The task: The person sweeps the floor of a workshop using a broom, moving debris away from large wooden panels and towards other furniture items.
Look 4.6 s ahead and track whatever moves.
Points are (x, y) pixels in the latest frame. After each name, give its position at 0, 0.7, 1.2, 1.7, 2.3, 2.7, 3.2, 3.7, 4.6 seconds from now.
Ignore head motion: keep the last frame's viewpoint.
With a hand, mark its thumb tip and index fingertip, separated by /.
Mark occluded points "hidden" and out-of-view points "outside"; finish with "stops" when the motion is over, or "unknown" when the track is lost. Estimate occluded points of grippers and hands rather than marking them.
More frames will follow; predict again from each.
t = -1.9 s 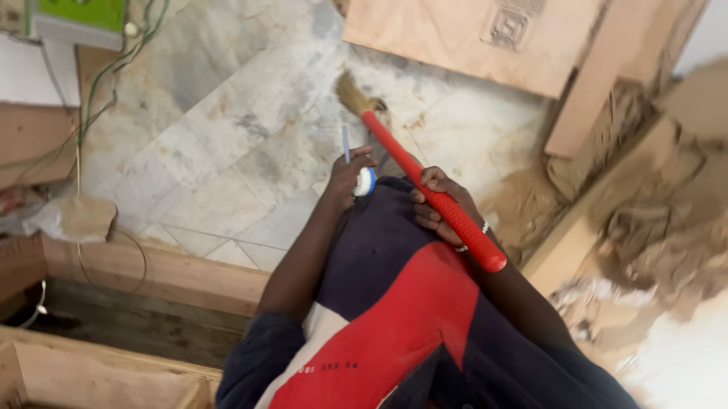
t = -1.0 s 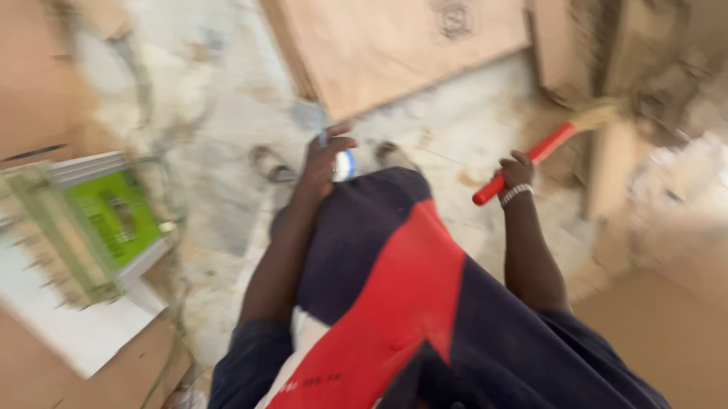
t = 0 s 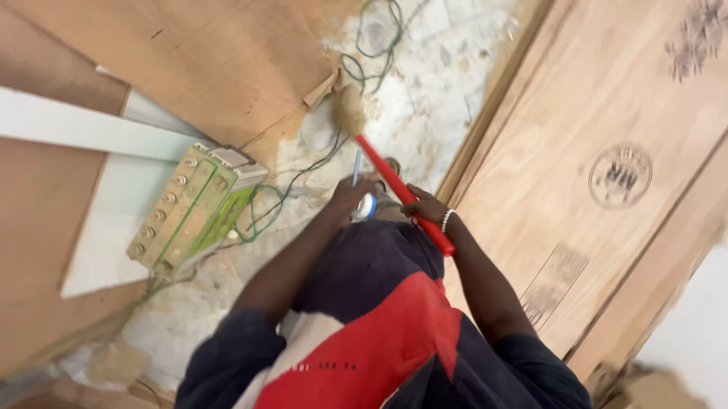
red-handled grass broom: (387, 173) (423, 7) (268, 42) (204, 2) (164, 49) (138, 47) (160, 91) (164, 65) (154, 26)
blue and white tape measure: (365, 207) (334, 119) (304, 35) outside (206, 28) (173, 29) (186, 50) (192, 27) (187, 9)
light blue pen: (356, 167) (296, 100) (241, 39) (176, 12) (137, 55) (112, 59) (147, 88) (145, 67) (135, 31)
plywood panel with white back: (205, 57) (205, 57) outside outside outside outside outside outside outside
left hand: (375, 178)/(378, 176) (420, 40)/(421, 15) (280, 17)/(268, 22) outside (179, 26)/(161, 30) (149, 26)/(134, 31) (164, 54)/(158, 61) (170, 27)/(159, 33) (163, 1)/(151, 6)
right hand: (404, 208)/(404, 186) outside outside outside outside outside outside outside outside

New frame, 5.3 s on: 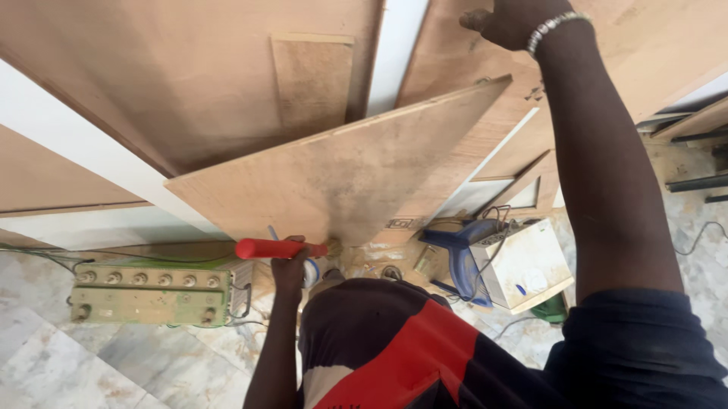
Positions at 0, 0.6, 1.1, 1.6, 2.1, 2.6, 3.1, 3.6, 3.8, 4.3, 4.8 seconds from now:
red-handled grass broom: (289, 249) (256, 267) (297, 240) (362, 243) (387, 248) (411, 237) (416, 233) (431, 273) (443, 299) (469, 389) outside
blue and white tape measure: (311, 273) (288, 285) (314, 270) (375, 275) (405, 277) (429, 264) (434, 260) (414, 293) (413, 316) (439, 344) outside
light blue pen: (274, 234) (281, 227) (287, 222) (360, 221) (378, 227) (407, 214) (416, 210) (429, 244) (440, 276) (450, 303) outside
plywood panel with printed triangles: (466, 57) (378, 59) (441, 75) (450, 97) (393, 97) (384, 123) (357, 132) (407, 173) stops
left hand: (307, 250)/(302, 241) (283, 262)/(276, 253) (318, 245)/(314, 233) (382, 250)/(379, 236) (406, 252)/(400, 241) (432, 242)/(425, 230) (437, 239)/(434, 226) (436, 274)/(435, 260) (438, 308)/(444, 293) (456, 335)/(456, 330) outside

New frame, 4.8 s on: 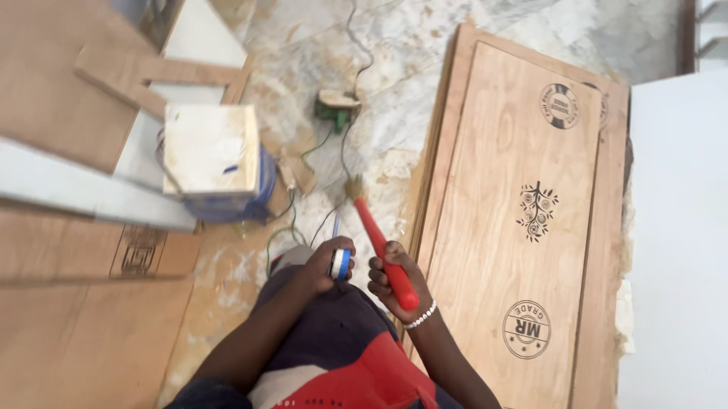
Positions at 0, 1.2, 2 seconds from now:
red-handled grass broom: (378, 241) (450, 28) outside
blue and white tape measure: (340, 264) (425, 55) outside
light blue pen: (336, 225) (412, 29) outside
left hand: (347, 242)/(348, 249) (430, 40)/(431, 46) outside
right hand: (393, 253)/(392, 250) (464, 65)/(467, 70) outside

